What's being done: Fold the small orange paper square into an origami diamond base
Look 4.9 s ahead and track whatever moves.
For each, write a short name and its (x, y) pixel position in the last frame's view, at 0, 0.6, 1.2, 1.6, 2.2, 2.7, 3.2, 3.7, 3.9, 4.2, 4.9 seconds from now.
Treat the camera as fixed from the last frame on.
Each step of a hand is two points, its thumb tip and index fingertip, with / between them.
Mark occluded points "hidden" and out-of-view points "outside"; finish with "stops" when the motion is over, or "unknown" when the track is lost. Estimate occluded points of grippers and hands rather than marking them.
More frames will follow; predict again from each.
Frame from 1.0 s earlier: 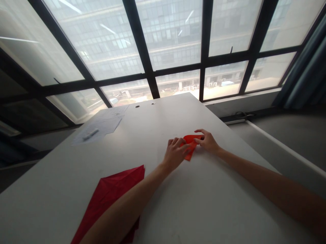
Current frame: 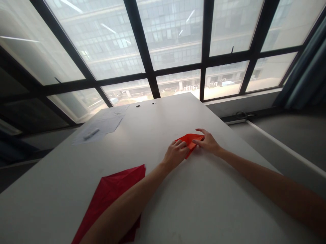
small orange origami paper: (190, 144) (192, 144) (189, 145) (190, 145) (193, 147) (192, 148) (192, 146) (192, 146) (192, 147) (190, 149) (189, 150)
left hand: (189, 150)/(189, 151) (188, 149)/(187, 151) (186, 149)/(191, 144) (188, 149)/(193, 147) (189, 151)/(195, 146) (190, 152)/(194, 143) (190, 152)/(188, 138) (192, 159)/(189, 144) (187, 149)/(187, 140) (185, 148)/(181, 142) (185, 145)/(182, 132)
right hand: (193, 141)/(196, 130) (194, 144)/(200, 127) (198, 141)/(190, 136) (195, 141)/(196, 140) (199, 139)/(197, 141) (193, 152)/(189, 141) (196, 146)/(193, 137) (206, 133)/(205, 128) (198, 139)/(195, 134) (196, 143)/(195, 142) (195, 146)/(191, 138)

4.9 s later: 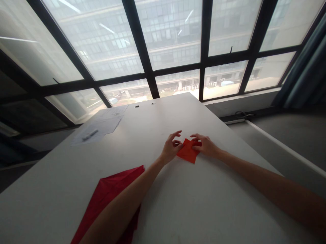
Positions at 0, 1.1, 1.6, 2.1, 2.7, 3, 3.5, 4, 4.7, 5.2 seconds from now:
small orange origami paper: (188, 150) (186, 146) (185, 146) (185, 146) (186, 146) (186, 147) (190, 144) (191, 144) (188, 146) (192, 144)
left hand: (184, 145)/(181, 132) (180, 145)/(178, 141) (178, 142)/(178, 141) (179, 143)/(180, 143) (180, 142)/(180, 145) (181, 138)/(184, 139) (187, 149)/(191, 148) (191, 155)/(193, 148) (187, 147)/(191, 145) (192, 152)/(194, 150)
right hand: (194, 146)/(190, 138) (194, 148)/(190, 148) (193, 147)/(191, 151) (190, 149)/(190, 152) (190, 148)/(190, 150) (188, 146)/(191, 150) (194, 139)/(194, 143) (196, 138)/(194, 136) (193, 147)/(191, 147) (196, 138)/(190, 140)

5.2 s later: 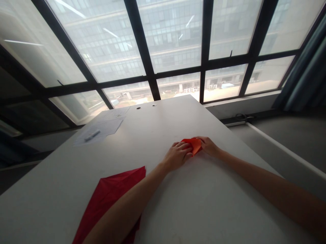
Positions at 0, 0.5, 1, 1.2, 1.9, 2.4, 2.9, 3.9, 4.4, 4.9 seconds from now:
small orange origami paper: (193, 146) (190, 145) (191, 144) (191, 144) (191, 145) (193, 147) (191, 146) (189, 153) (188, 149) (192, 149)
left hand: (192, 154)/(195, 152) (190, 152)/(189, 152) (188, 151)/(187, 152) (187, 151)/(186, 152) (191, 151)/(191, 152) (187, 147)/(190, 146) (185, 147)/(189, 139) (186, 145)/(187, 140) (186, 142)/(184, 143) (186, 141)/(186, 141)
right hand: (197, 140)/(191, 141) (199, 142)/(195, 141) (198, 139)/(194, 138) (194, 143)/(193, 132) (194, 149)/(194, 148) (197, 143)/(198, 146) (198, 144)/(192, 146) (198, 146)/(195, 147) (195, 136)/(194, 133) (191, 144)/(191, 142)

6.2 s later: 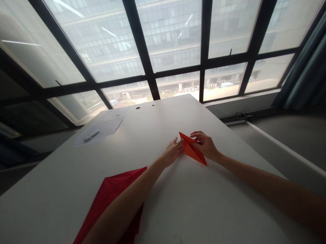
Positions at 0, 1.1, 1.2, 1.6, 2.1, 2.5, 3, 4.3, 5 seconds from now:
small orange origami paper: (192, 148) (188, 149) (188, 149) (187, 147) (189, 149) (189, 147) (187, 143) stops
right hand: (191, 143)/(190, 138) (192, 144)/(189, 144) (191, 146)/(186, 145) (192, 141)/(190, 136) (190, 148)/(191, 150) (192, 141)/(194, 148) (194, 140)/(194, 141) (191, 143)/(192, 146) (190, 144)/(190, 146)

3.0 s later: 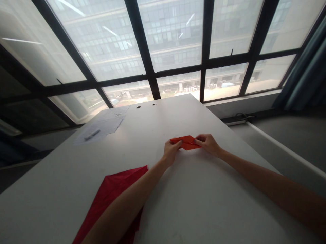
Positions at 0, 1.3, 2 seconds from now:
left hand: (183, 140)/(183, 139) (189, 144)/(190, 143) (188, 144)/(188, 141)

